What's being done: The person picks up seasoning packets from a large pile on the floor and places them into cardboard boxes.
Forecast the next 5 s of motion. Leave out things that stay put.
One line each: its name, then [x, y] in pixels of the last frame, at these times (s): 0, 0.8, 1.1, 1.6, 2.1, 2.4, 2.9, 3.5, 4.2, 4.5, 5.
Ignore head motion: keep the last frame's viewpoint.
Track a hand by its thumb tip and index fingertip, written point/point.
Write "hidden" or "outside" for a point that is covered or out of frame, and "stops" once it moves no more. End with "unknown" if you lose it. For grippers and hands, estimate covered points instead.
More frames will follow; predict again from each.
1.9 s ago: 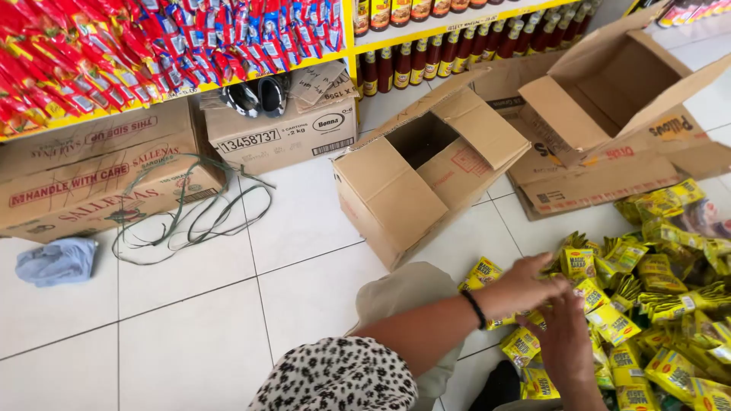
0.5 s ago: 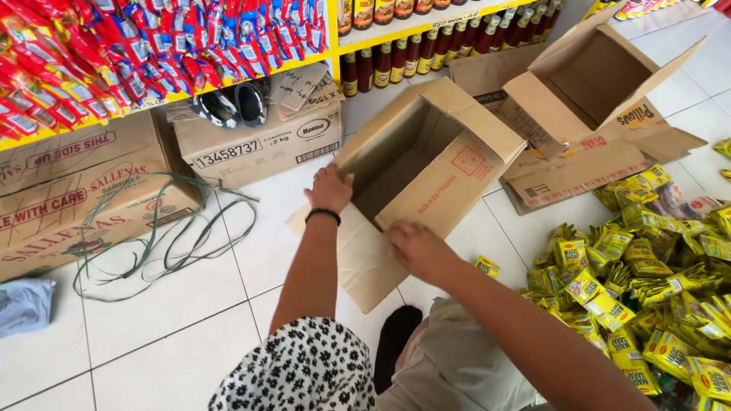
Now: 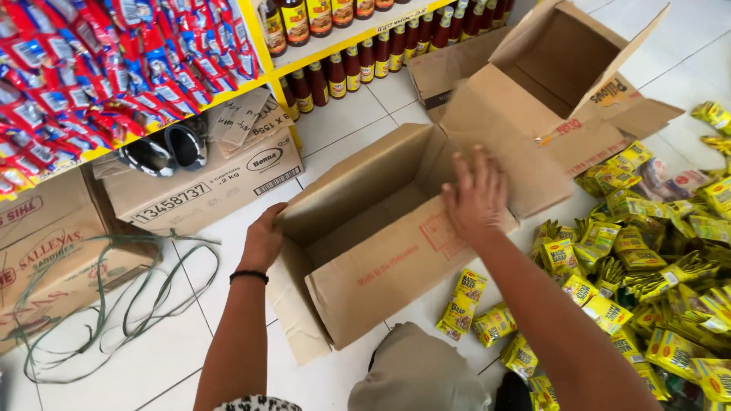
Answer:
large open cardboard box: [394, 228] [394, 229] [394, 211] [403, 217] [408, 213] [421, 214] stops
left hand: [276, 227]/[283, 204] [283, 225]/[287, 202] [280, 221]/[283, 198] [372, 214]/[347, 182] [419, 296]/[416, 284] [425, 309]/[420, 294] [436, 299]/[431, 283] [604, 323]/[602, 307] [568, 295]/[563, 282] [587, 293]/[575, 282] [574, 282]/[567, 262]
right hand: [447, 185]/[462, 151] [416, 199]/[436, 202] [495, 229]/[510, 211] [498, 310]/[487, 284] [558, 370]/[546, 349] [575, 410]/[556, 382] [563, 377]/[548, 358] [592, 325]/[583, 312] [602, 319]/[639, 315] [620, 321]/[628, 315] [653, 313]/[652, 300]

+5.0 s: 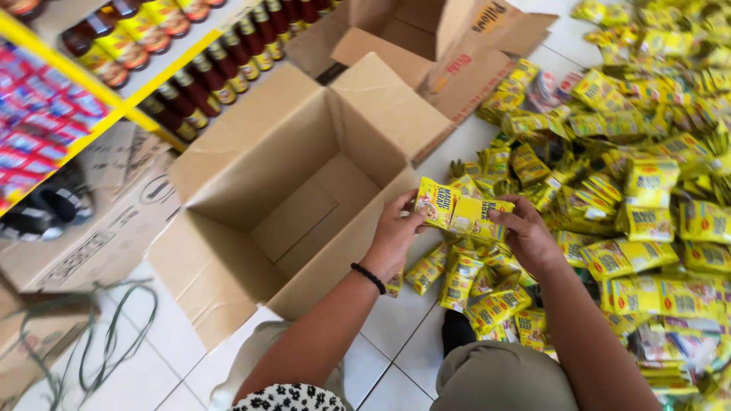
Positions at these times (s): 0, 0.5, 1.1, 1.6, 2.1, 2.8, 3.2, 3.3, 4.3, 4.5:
large open cardboard box: [299, 200] [299, 200] [319, 201] [323, 193] [305, 198] stops
yellow seasoning packet bundle: [464, 212] [341, 220] [336, 203] [321, 207] [266, 229] [283, 254] [282, 248] [282, 245] [295, 263] [295, 263]
left hand: [424, 209]/[421, 191] [293, 189]/[303, 186] [327, 277]/[321, 270] [304, 260]/[301, 259] [266, 244]/[268, 250] [287, 271]/[296, 270] [293, 264]/[298, 267] [294, 259]/[298, 264] [422, 248]/[426, 247] [429, 264]/[424, 252]
right hand: [497, 213]/[500, 199] [331, 206]/[339, 207] [326, 195]/[337, 180] [304, 197]/[320, 181] [266, 238]/[278, 226] [291, 266]/[303, 242] [280, 258]/[283, 238] [279, 256]/[281, 238] [420, 253]/[422, 240] [453, 276]/[454, 265]

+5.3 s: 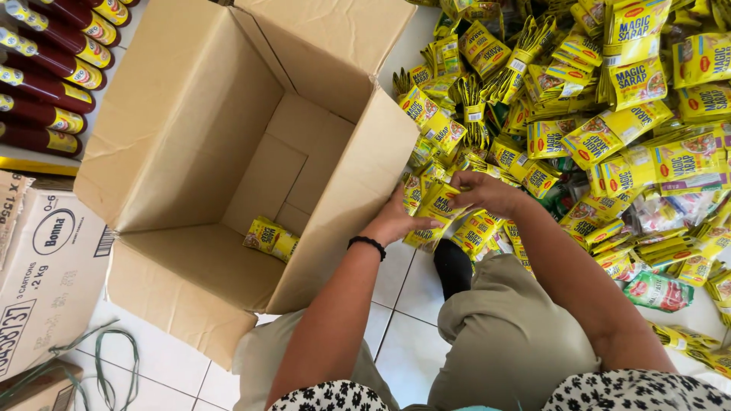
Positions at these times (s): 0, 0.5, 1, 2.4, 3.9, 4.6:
yellow seasoning packet bundle: [434, 215] [438, 206] [402, 213] [206, 227] [289, 261] [282, 270]
yellow seasoning packet bundle: hidden hidden hidden [201, 215] [289, 231] [278, 234]
left hand: [436, 225]/[418, 182] [441, 200]/[440, 184] [400, 202]/[405, 191] [171, 241]/[169, 212] [260, 254]/[250, 242] [269, 256]/[273, 246]
right hand: [451, 205]/[461, 197] [475, 146]/[453, 153] [399, 204]/[391, 207] [188, 223]/[190, 185] [290, 224]/[285, 202] [283, 257]/[274, 246]

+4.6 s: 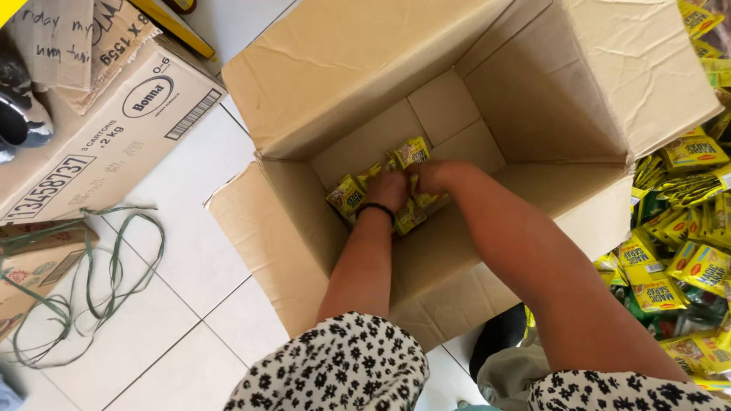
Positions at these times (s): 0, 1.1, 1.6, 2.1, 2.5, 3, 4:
yellow seasoning packet bundle: [418, 169] [431, 194] stops
yellow seasoning packet bundle: outside outside outside outside outside [662, 306] [724, 374]
left hand: [402, 187]/[404, 179] [500, 162]/[490, 158] [660, 328]/[658, 319] outside outside [713, 333]/[697, 304] outside/[713, 372]
right hand: [419, 195]/[405, 178] [541, 244]/[543, 232] [636, 322]/[634, 317] outside outside [705, 350]/[704, 327] outside

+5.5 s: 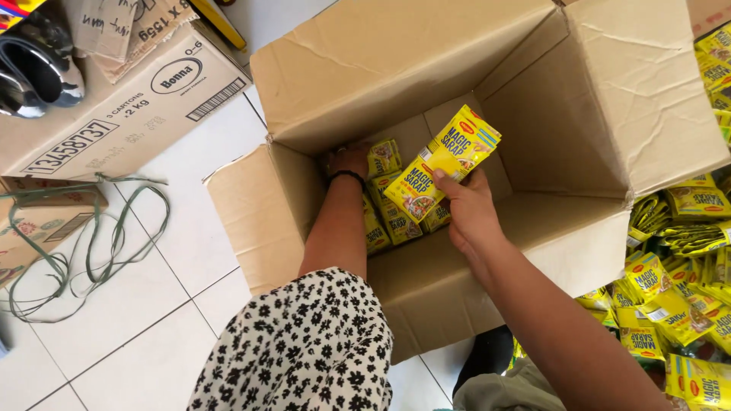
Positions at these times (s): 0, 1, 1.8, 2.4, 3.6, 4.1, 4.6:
yellow seasoning packet bundle: [377, 159] [344, 174] stops
yellow seasoning packet bundle: [442, 163] [453, 156] [441, 183] [425, 192] stops
yellow seasoning packet bundle: hidden hidden hidden hidden [674, 319] [713, 373] outside
yellow seasoning packet bundle: outside outside outside outside outside outside [724, 396]
left hand: [361, 154]/[369, 145] [422, 132]/[408, 135] [428, 178]/[418, 181] [472, 131]/[469, 140] [596, 311]/[595, 298] [685, 373]/[690, 338] [715, 401]/[713, 370]
right hand: [437, 172]/[450, 162] [441, 169]/[458, 158] [494, 180]/[497, 157] [550, 166]/[557, 152] [632, 330]/[676, 296] outside outside

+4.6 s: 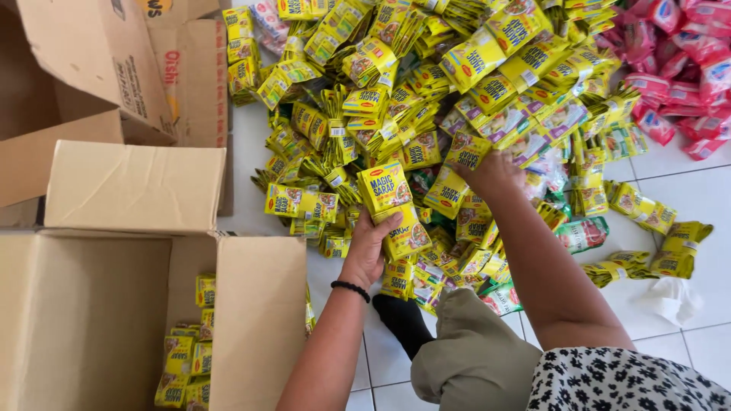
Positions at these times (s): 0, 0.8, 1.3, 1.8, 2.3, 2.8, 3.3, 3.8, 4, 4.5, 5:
yellow seasoning packet bundle: [394, 211] [324, 282] outside [60, 407] [191, 336] [143, 386] [143, 386] [107, 350] [105, 332] [119, 326] [109, 308]
yellow seasoning packet bundle: [457, 174] [424, 175] [208, 318] [66, 368] [108, 331] [119, 326] [171, 303] [153, 314] [153, 314] [153, 314] hidden
left hand: [400, 217]/[392, 198] [314, 266]/[326, 249] outside/[112, 373] [58, 380]/[103, 355] [186, 324]/[189, 324] [139, 298]/[136, 292] [181, 303]/[159, 289] [179, 337]/[124, 339] [160, 324]/[125, 310] [157, 336]/[138, 327] [139, 308]/[132, 309]
right hand: [452, 169]/[496, 160] [430, 158]/[437, 144] [215, 253]/[218, 276] [112, 343]/[92, 299] [143, 319]/[130, 278] [144, 314]/[121, 281] [120, 314]/[108, 290] [121, 317]/[109, 294] [118, 319]/[109, 300] [115, 323]/[106, 309] [116, 312]/[108, 307]

